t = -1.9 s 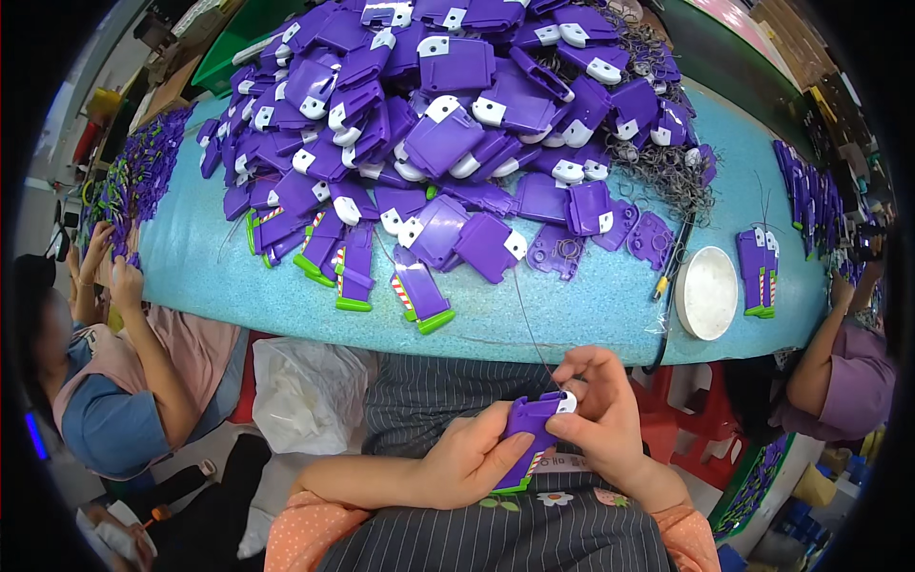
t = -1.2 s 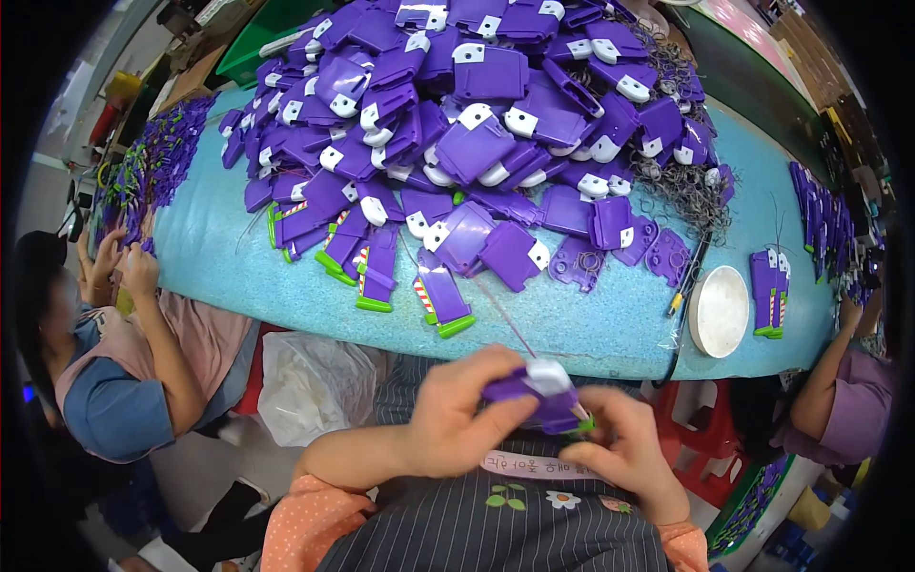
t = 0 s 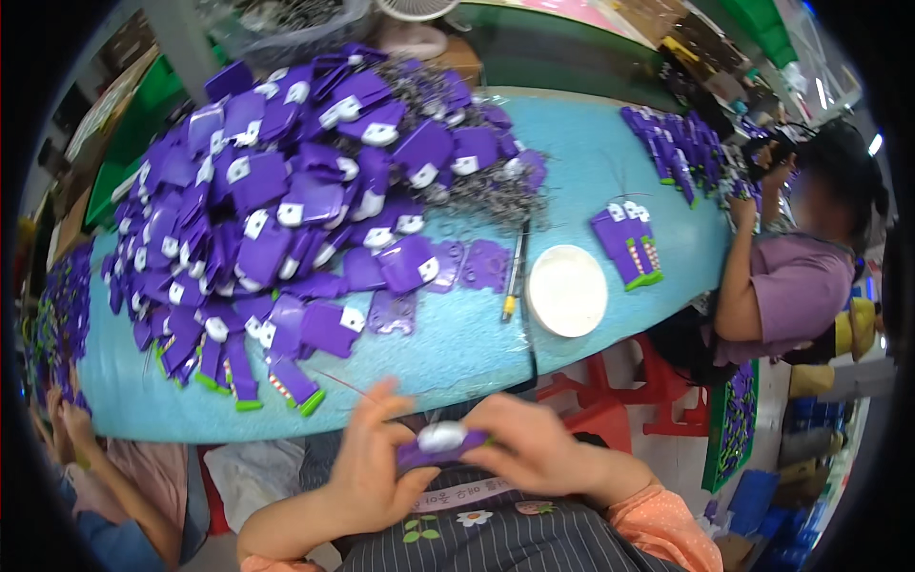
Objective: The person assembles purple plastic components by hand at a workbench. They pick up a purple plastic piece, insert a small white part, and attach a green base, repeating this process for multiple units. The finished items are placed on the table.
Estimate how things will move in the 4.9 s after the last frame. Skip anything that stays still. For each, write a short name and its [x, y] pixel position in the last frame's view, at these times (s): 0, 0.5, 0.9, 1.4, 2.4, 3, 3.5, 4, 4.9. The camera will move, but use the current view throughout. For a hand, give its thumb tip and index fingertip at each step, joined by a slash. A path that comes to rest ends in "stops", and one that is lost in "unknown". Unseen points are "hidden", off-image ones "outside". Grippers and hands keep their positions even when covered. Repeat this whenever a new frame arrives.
purple toy wing assembly with white corner and green tip: [440, 446] [633, 233] [627, 244] stops
purple cover with white corner: [332, 327] [351, 336] [421, 422] [374, 356] stops
purple backing plate: hidden hidden [411, 427] [226, 384] [418, 452] [374, 430] [390, 437] [394, 445] [414, 457]
striped purple wing piece with green tip: [242, 372] [242, 372] [242, 372] [242, 372] [399, 495] [389, 474] [394, 477] [399, 480] hidden
left hand: [424, 456]/[411, 427] [331, 370]/[331, 332] [420, 466]/[410, 399] [226, 388]/[232, 376] [415, 466]/[419, 440] [379, 449]/[387, 416] [401, 455]/[396, 423] [399, 460]/[403, 430] [420, 471]/[414, 436]
right hand: [470, 453]/[469, 425] [644, 241]/[663, 224] [427, 454]/[414, 379] [360, 416]/[315, 371] [417, 360]/[395, 341] [410, 420]/[403, 407] [414, 411]/[422, 408] [414, 422]/[429, 424] [414, 428]/[422, 429]

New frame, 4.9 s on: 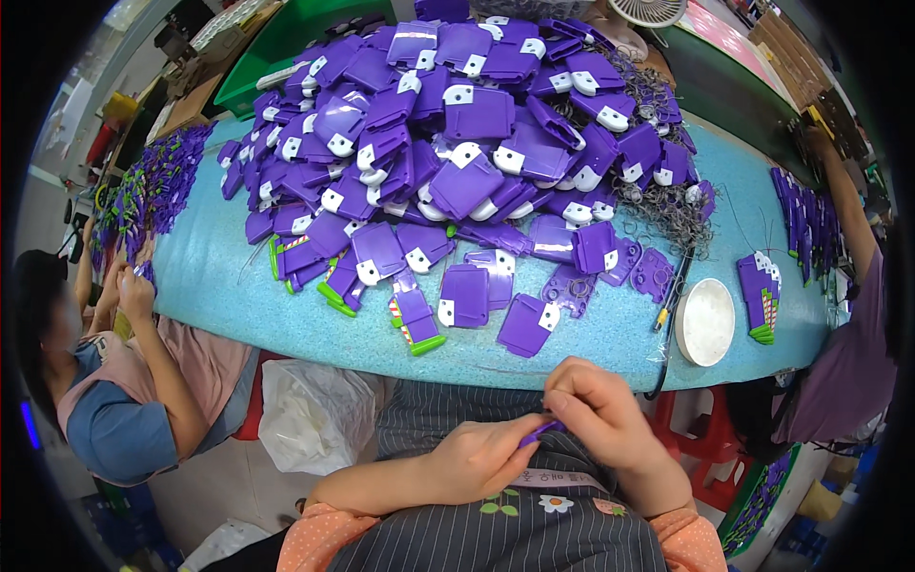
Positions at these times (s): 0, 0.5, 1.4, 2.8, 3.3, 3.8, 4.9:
purple cover with white corner: [528, 325] [528, 325] [528, 325] [528, 325] [528, 325] [528, 325] [536, 438]
purple backing plate: [538, 432] [551, 406] [508, 391] [535, 390] [573, 395] [574, 435] [516, 437]
striped purple wing piece with green tip: hidden hidden [502, 447] [564, 440] [575, 454] [554, 470] [520, 489]
small metal torsion spring: hidden hidden hidden [699, 346] [605, 396] [596, 432] hidden
left hand: [533, 447]/[544, 412] [533, 419]/[539, 387] [505, 410]/[519, 375] [530, 410]/[548, 379] [567, 424]/[587, 380] [557, 455]/[575, 434] [533, 471]/[545, 427]
right hand: [552, 404]/[557, 407] [552, 409]/[552, 377] [599, 281]/[613, 276] [713, 358]/[715, 363] [628, 402]/[624, 398] [614, 433]/[625, 418] [550, 434]/[543, 411]

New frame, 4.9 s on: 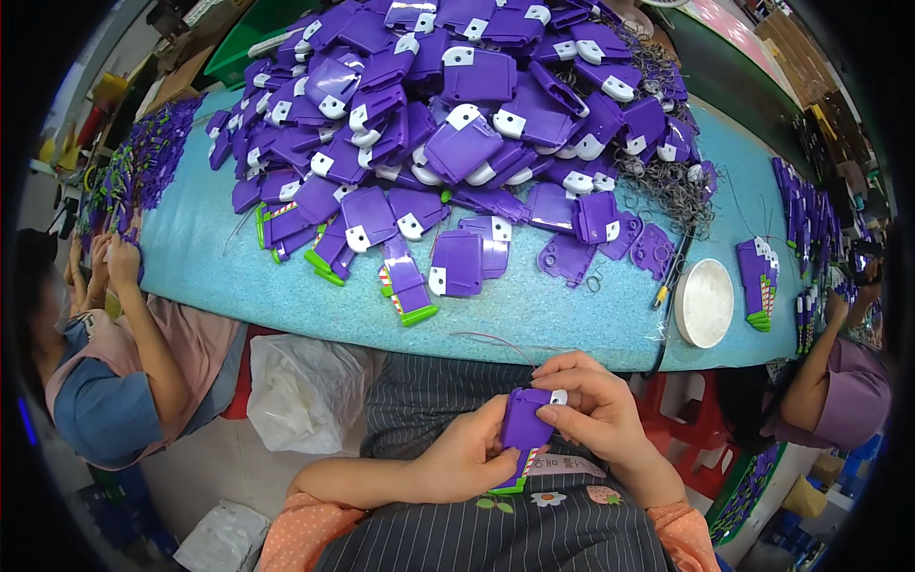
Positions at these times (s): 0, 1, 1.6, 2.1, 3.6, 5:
purple cover with white corner: [530, 418] [526, 417] [517, 386] [529, 402] [747, 260] [747, 260]
striped purple wing piece with green tip: [515, 472] [531, 444] [540, 413] hidden [756, 299] [756, 299]
purple cover with white corner: [456, 265] [456, 265] [456, 265] [456, 265] [512, 347] [544, 269]
purple backing plate: hidden hidden hidden hidden [482, 334] [531, 398]
left hand: [527, 452]/[539, 406] [519, 439]/[530, 413] [520, 393]/[525, 370] [543, 418]/[538, 388] [466, 357]/[472, 306] [525, 405]/[539, 395]
right hand: [545, 414]/[538, 389] [543, 429]/[557, 416] [541, 428]/[546, 418] [540, 425]/[550, 404] [513, 377]/[528, 302] [589, 309]/[557, 288]

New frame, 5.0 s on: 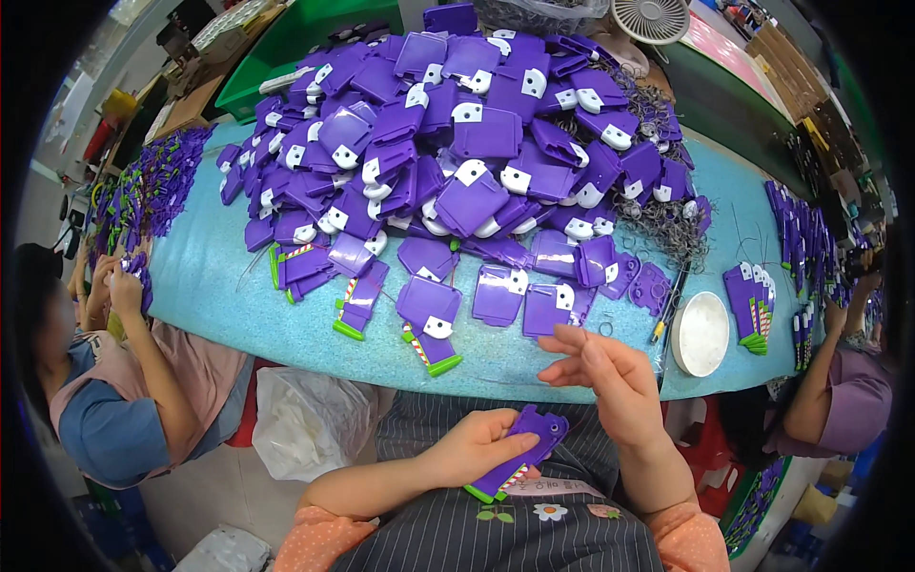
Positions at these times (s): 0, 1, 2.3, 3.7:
purple backing plate: [536, 430] [524, 412] [517, 406] [536, 405]
striped purple wing piece with green tip: [499, 478] hidden [528, 455] [534, 455]
left hand: [531, 437]/[543, 427] [517, 431]/[529, 398] [519, 431]/[532, 396] [533, 428]/[548, 392]
right hand: [590, 348]/[560, 329] [553, 397]/[558, 407] [528, 425]/[521, 399] [728, 374]/[726, 380]

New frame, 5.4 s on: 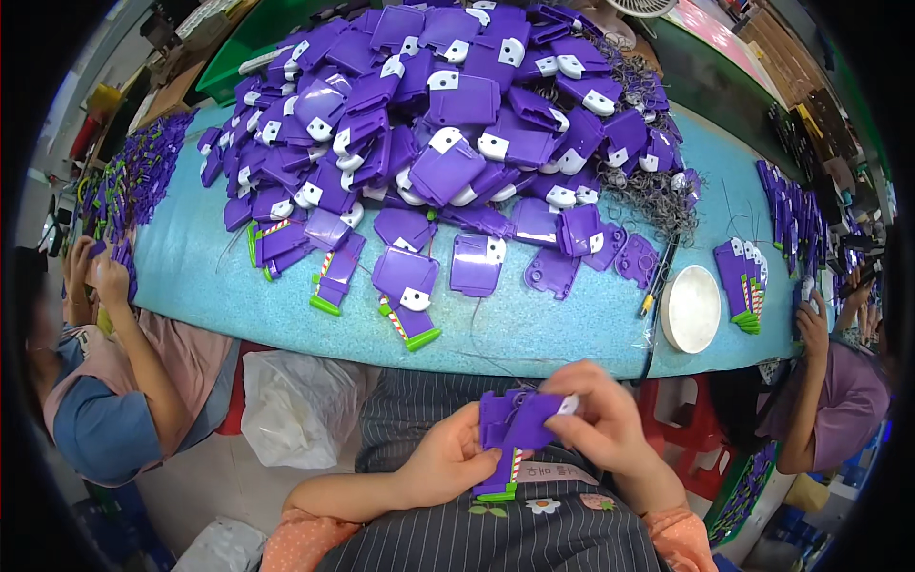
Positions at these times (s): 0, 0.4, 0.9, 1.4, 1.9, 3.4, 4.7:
purple cover with white corner: [538, 419] [518, 424] [519, 443] [530, 426] [493, 401] [741, 275] [730, 266]
striped purple wing piece with green tip: [497, 475] [508, 479] [503, 484] [537, 456] [533, 432] [749, 308] [741, 303]
purple cover with white corner: [405, 276] [405, 276] [405, 276] [405, 276] [405, 276] [427, 309] [549, 329]
left hand: [501, 452]/[515, 407] [520, 453]/[527, 419] [507, 456]/[515, 436] [526, 433]/[530, 409] [490, 406]/[496, 390] [413, 309]/[433, 275] [314, 279]/[331, 270]
right hand: [553, 417]/[550, 388] [530, 419]/[524, 392] [538, 433]/[547, 421] [547, 436]/[557, 412] [543, 441]/[549, 432] [723, 295]/[753, 273] [430, 380]/[411, 308]

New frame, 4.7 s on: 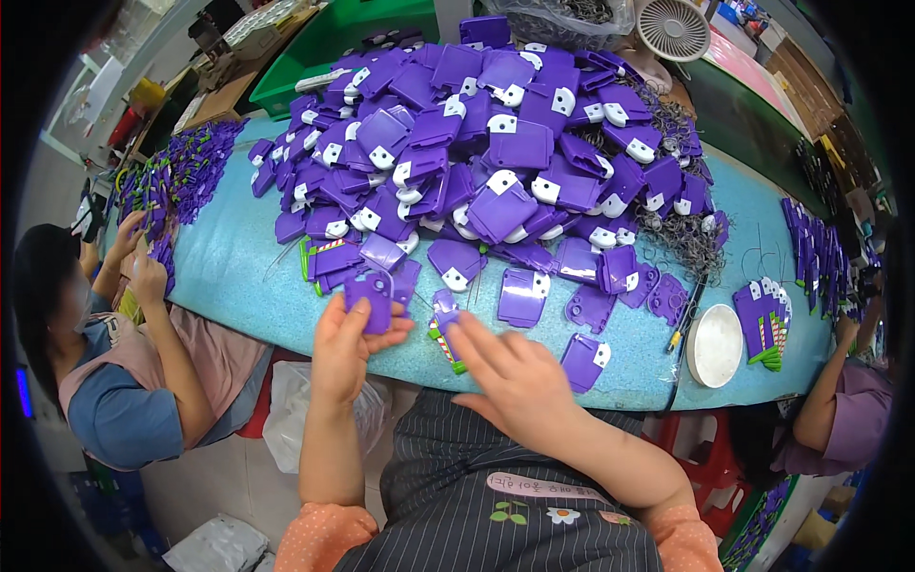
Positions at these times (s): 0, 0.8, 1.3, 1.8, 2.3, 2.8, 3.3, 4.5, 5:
purple backing plate: [370, 300] [514, 357] [547, 403] [536, 394] [536, 401] [551, 417] [538, 389] [561, 423] [553, 409]
striped purple wing piece with green tip: [403, 283] [533, 415] [534, 449] [554, 437] [550, 432] [551, 434] [552, 437] [563, 460] [570, 447]
left hand: [367, 299]/[382, 292] [503, 361]/[524, 342] [544, 413]/[557, 401] [533, 413]/[549, 387] [534, 420]/[547, 391] [545, 435]/[552, 407] [541, 411]/[554, 385] [554, 442]/[572, 420] [551, 429]/[567, 400]
right hand: [470, 402]/[460, 334] [568, 432]/[555, 411] [612, 370]/[613, 345] [566, 412]/[579, 404] [568, 399]/[582, 407] [569, 407]/[581, 395] [574, 398]/[579, 367] [683, 298]/[689, 290] [740, 342]/[742, 345]

